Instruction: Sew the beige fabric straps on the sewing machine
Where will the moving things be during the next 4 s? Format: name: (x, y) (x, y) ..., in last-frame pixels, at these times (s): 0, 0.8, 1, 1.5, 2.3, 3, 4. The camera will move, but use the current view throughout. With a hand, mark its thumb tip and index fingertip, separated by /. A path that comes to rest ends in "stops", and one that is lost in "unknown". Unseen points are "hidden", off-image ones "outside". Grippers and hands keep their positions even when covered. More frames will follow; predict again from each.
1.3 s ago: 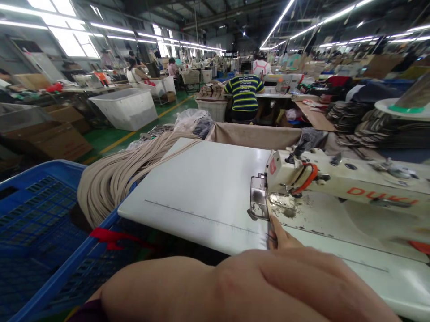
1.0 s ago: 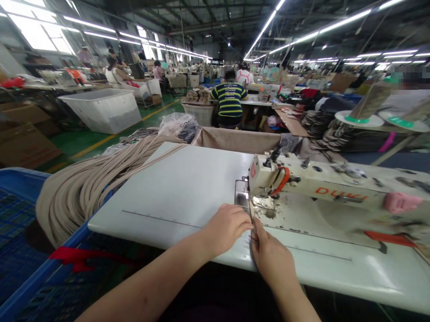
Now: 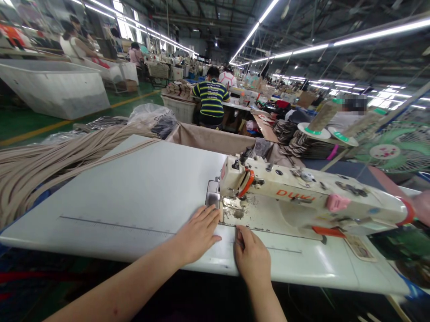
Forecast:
beige fabric strap: (222, 215) (219, 197) hidden hidden hidden (205, 174) (183, 202)
dark metal thread snips: hidden hidden hidden hidden hidden (239, 239) (263, 265)
left hand: (222, 238)/(223, 214) (220, 220)/(223, 204) (220, 219)/(223, 204) (222, 192)/(228, 192) (217, 199)/(217, 199) (216, 208)/(218, 208) (216, 235)/(223, 224)
right hand: (242, 240)/(238, 227) (243, 240)/(238, 226) (242, 239)/(238, 226) (243, 240)/(239, 228) (243, 241)/(239, 230) (243, 241)/(239, 231) (257, 255)/(252, 246)

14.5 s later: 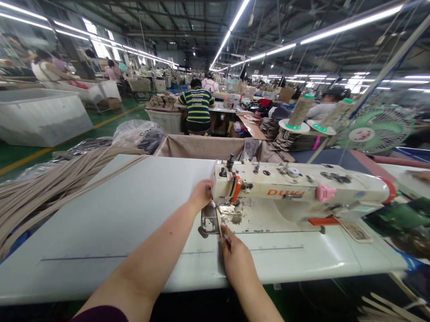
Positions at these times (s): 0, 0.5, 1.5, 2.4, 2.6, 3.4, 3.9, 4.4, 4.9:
beige fabric strap: hidden (195, 172) (150, 203) (173, 227) (185, 227) (195, 236) (195, 234) (195, 239) (196, 243)
beige fabric strap: (220, 224) (220, 225) (228, 258) stops
dark metal thread snips: (227, 241) (230, 243) (184, 232) (198, 250) (202, 263) (223, 298) (224, 297) (224, 299) (230, 298)
left hand: (215, 190)/(219, 187) (200, 187)/(199, 191) (158, 232)/(158, 230) (176, 269)/(179, 241) (187, 282)/(190, 240) (192, 210)/(195, 198) (191, 211)/(194, 197) (190, 211)/(192, 196) (189, 211)/(190, 206)
right hand: (224, 237)/(221, 226) (222, 237)/(220, 232) (184, 225)/(178, 235) (177, 252)/(187, 259) (179, 264)/(184, 267) (201, 301)/(209, 308) (202, 301)/(210, 304) (206, 307)/(213, 311) (210, 291)/(212, 306)

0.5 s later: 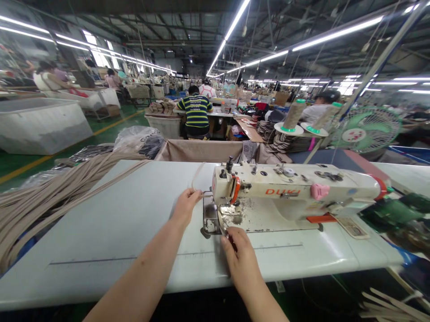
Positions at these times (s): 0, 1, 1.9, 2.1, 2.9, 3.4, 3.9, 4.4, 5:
beige fabric strap: (196, 175) (155, 205) (176, 228) (188, 228) (198, 236) (198, 235) (198, 239) (199, 243) (200, 243)
beige fabric strap: (222, 225) (230, 257) stops
dark metal thread snips: (232, 241) (187, 233) (202, 249) (205, 261) (227, 296) (228, 295) (228, 296) (233, 294) (233, 294)
left hand: (202, 189)/(200, 194) (163, 233)/(162, 231) (181, 267)/(183, 241) (192, 279)/(193, 241) (194, 211)/(197, 199) (193, 212)/(196, 199) (192, 212)/(194, 198) (192, 212)/(192, 207) (194, 215)/(190, 210)
right hand: (224, 236)/(221, 232) (188, 225)/(182, 235) (182, 251)/(191, 258) (184, 263)/(188, 266) (206, 298)/(214, 306) (207, 300)/(214, 302) (210, 304)/(217, 308) (214, 288)/(216, 303) (216, 290)/(214, 312)

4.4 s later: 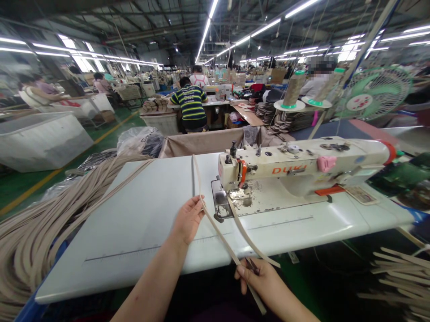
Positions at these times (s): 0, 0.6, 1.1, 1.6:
beige fabric strap: (215, 227) (215, 228) (212, 219) (207, 219)
left hand: (203, 200)/(203, 196) (206, 203)/(201, 199) (211, 209)/(202, 189) (203, 202)/(198, 192)
right hand: (235, 263)/(238, 276) (237, 265)/(237, 284) (234, 272)/(234, 285) unknown

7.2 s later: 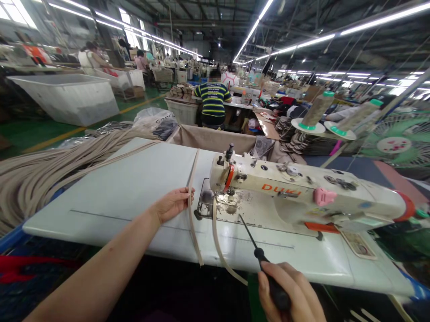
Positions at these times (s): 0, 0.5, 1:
black-handled screwdriver: (263, 260) (238, 251) (240, 252)
right hand: (256, 270)/(257, 263) (236, 267)/(235, 260) (238, 263)/(238, 258)

